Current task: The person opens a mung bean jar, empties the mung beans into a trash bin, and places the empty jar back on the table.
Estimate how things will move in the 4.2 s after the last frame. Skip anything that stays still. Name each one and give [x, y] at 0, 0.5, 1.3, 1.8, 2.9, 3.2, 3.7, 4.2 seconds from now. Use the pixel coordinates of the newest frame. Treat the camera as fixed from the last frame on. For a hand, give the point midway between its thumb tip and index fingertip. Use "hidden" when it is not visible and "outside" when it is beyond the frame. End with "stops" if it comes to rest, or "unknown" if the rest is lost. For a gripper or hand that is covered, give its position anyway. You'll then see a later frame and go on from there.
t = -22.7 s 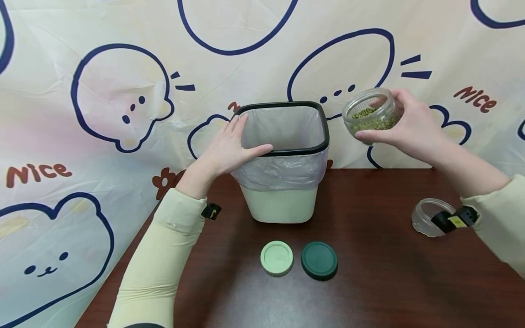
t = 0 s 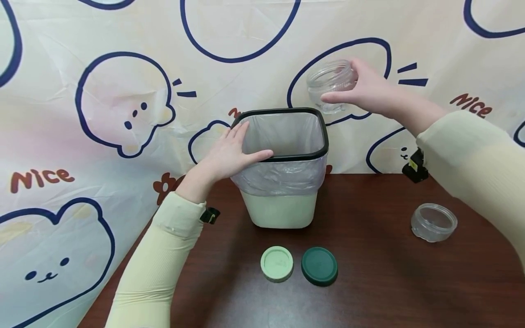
small clear mung bean jar: [331, 86] [353, 98] [363, 153] [359, 184] [353, 209] stops
right hand: [325, 78] [347, 90] [357, 149] [353, 180] [347, 208] [347, 208] [348, 208] [354, 200]

